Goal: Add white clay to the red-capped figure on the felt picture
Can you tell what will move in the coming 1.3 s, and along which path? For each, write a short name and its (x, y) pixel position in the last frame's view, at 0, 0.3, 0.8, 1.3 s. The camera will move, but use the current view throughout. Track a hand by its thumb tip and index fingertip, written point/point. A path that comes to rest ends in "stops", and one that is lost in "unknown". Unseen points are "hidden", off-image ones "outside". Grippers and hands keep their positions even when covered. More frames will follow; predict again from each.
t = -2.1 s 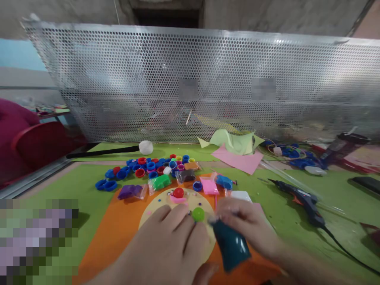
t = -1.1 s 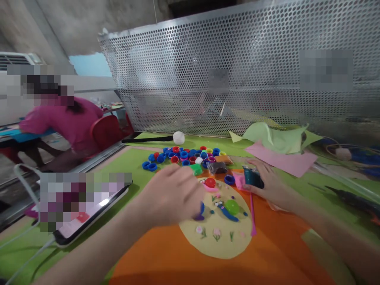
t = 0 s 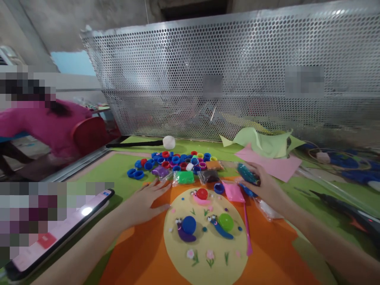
dark teal clay packet: (248, 174) (236, 180) (230, 177) (230, 177)
pink clay packet: (233, 192) (233, 192) (239, 191) (246, 192)
left hand: (171, 205)/(170, 183) (170, 213)/(172, 188) (171, 206)/(171, 190) (172, 207)/(173, 201)
right hand: (241, 175)/(242, 166) (241, 184)/(241, 179) (234, 198)/(240, 188) (256, 202)/(248, 185)

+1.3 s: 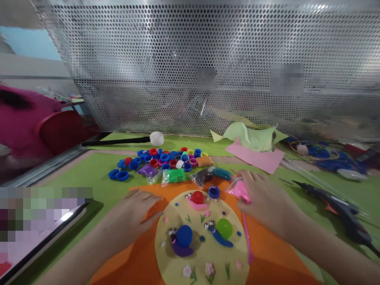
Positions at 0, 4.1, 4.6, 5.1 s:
pink clay packet: (240, 191) hidden (182, 203) (150, 185)

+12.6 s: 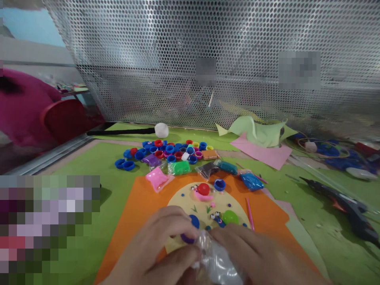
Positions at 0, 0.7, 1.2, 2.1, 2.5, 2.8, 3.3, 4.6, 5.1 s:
white clay packet: (218, 263) (221, 266) hidden hidden (239, 204) (237, 209) (246, 225) hidden (246, 213)
small piece of white clay: hidden hidden (187, 270) (198, 268) (170, 197) (181, 215) (179, 220) hidden (163, 238)
left hand: (177, 247)/(194, 247) (188, 251)/(203, 239) (188, 266)/(190, 269) (185, 252)/(202, 263) (165, 201)/(170, 199) (183, 224)/(181, 217) (187, 226)/(181, 225) (211, 280)/outside (196, 241)/(166, 255)

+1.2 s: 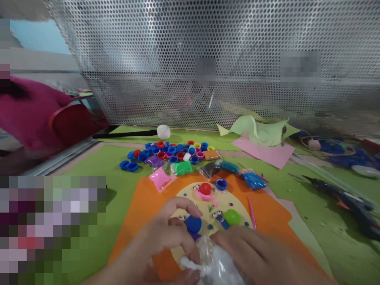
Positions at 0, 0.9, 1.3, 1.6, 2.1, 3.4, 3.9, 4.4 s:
white clay packet: hidden hidden (239, 201) (237, 206) (245, 221) hidden (247, 210) hidden
small piece of white clay: (189, 264) (200, 262) (172, 195) (183, 213) (181, 218) hidden (166, 233) hidden
left hand: (191, 260)/(192, 263) (188, 248)/(204, 257) (168, 199)/(172, 197) (185, 221)/(184, 215) (189, 223)/(183, 222) (211, 272)/outside (198, 237)/(169, 250) (177, 204)/(173, 216)

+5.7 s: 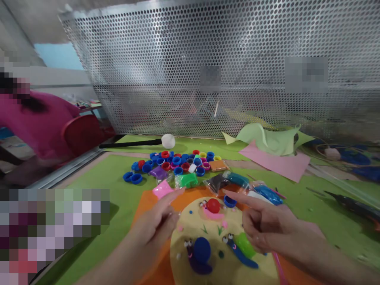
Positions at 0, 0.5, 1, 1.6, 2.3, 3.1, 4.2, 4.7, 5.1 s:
small piece of white clay: hidden hidden (171, 205) (179, 219) (178, 231) (183, 224) outside outside outside
right hand: (249, 240)/(224, 193) (257, 240)/(226, 192) (265, 241)/(233, 177) (266, 248)/(234, 191) (268, 249)/(237, 201) (273, 188)/(288, 237) outside/(225, 274) outside/(222, 255) outside/(217, 280)

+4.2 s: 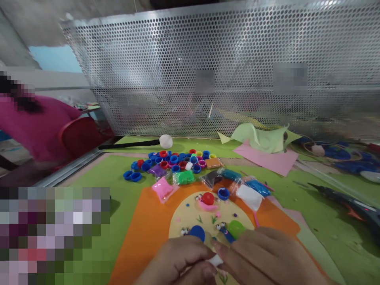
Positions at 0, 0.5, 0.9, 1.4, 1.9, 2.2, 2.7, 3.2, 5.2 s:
small piece of white clay: (216, 260) (215, 257) (213, 273) (212, 251) (214, 269) (209, 247) (217, 256) (217, 259) (217, 268)
right hand: (234, 253)/(215, 248) (225, 253)/(212, 233) (220, 268)/(208, 254) (238, 231)/(227, 222) (221, 263)/(210, 260) (228, 237)/(221, 213) (230, 241)/(217, 226) (231, 244)/(217, 240) (216, 260)/(208, 254)

